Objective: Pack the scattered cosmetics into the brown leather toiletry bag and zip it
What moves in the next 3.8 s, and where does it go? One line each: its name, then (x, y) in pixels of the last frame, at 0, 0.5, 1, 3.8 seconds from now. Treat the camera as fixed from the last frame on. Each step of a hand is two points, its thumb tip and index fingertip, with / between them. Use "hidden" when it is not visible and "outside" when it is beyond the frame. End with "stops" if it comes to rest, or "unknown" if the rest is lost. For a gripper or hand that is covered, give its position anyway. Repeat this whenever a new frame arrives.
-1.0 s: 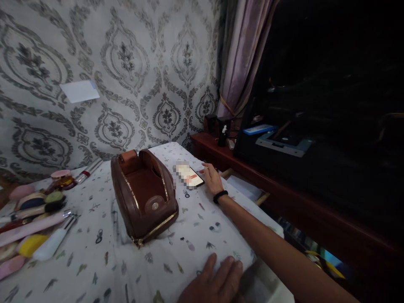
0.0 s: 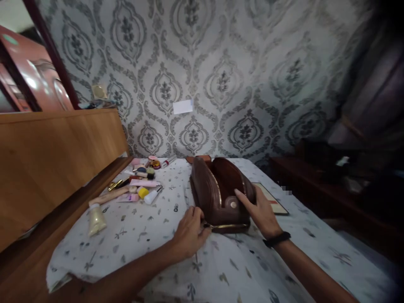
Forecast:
left hand: (205, 229)/(204, 221) (201, 227)/(202, 216) (154, 182)/(157, 182) (168, 182)/(171, 166)
right hand: (236, 188)/(242, 183) (238, 189)/(239, 186) (197, 217)/(187, 207) (157, 220)/(151, 222)

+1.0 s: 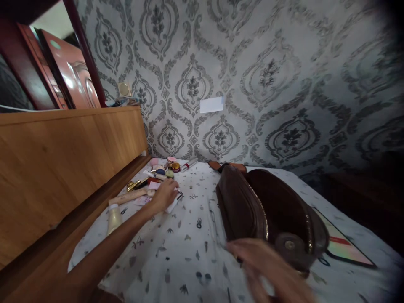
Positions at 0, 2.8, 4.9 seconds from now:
round pink compact: hidden (193, 183) (197, 205)
left hand: (176, 191)/(178, 190) (193, 193)/(195, 173) (151, 157)/(162, 167)
right hand: (246, 265)/(231, 248) (179, 238)/(172, 240) (179, 231)/(175, 235)

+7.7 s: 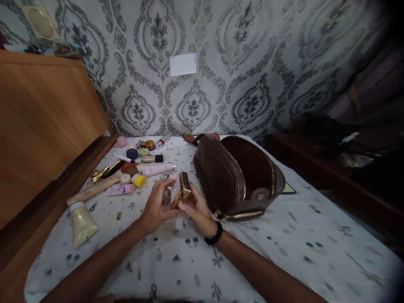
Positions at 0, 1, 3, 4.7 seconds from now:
square gold compact: (181, 190) (280, 155) (218, 161) hidden
left hand: (182, 210)/(174, 180) (224, 186)/(232, 165) (231, 192)/(246, 175) (230, 194)/(244, 175)
right hand: (178, 203)/(178, 184) (307, 150)/(259, 158) (216, 150)/(216, 147) (230, 189)/(228, 183)

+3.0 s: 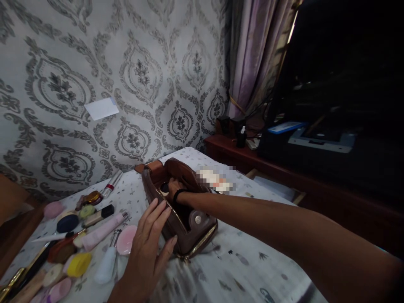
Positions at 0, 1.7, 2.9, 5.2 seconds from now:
round pink compact: (128, 240) (128, 240) (112, 246) (133, 278)
left hand: (169, 233)/(172, 209) (169, 236)/(169, 211) (122, 251)/(117, 227) (140, 290)/(134, 256)
right hand: (158, 179)/(159, 175) (176, 220)/(176, 213) (174, 264)/(157, 260) unknown

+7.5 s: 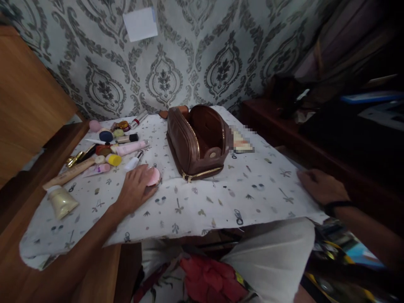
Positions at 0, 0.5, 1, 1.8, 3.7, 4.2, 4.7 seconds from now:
round pink compact: (152, 177) (150, 179) (151, 177) (168, 176) hidden hidden (197, 138)
left hand: (157, 187)/(156, 170) (182, 237)/(200, 222) (155, 187)/(150, 166) (154, 164)/(176, 166) (190, 154)/(197, 140) stops
right hand: (298, 173)/(300, 178) (302, 179)/(303, 187) (307, 176)/(305, 176) (166, 192)/(174, 156) unknown

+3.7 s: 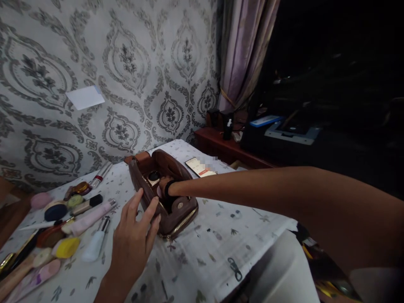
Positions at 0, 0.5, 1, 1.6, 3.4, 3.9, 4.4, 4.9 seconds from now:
left hand: (155, 215)/(157, 198) (154, 216)/(158, 198) (154, 217)/(156, 199) (155, 216)/(157, 197) (154, 217)/(158, 197) (155, 216)/(158, 196) (137, 227)/(133, 205) (97, 195)/(96, 194)

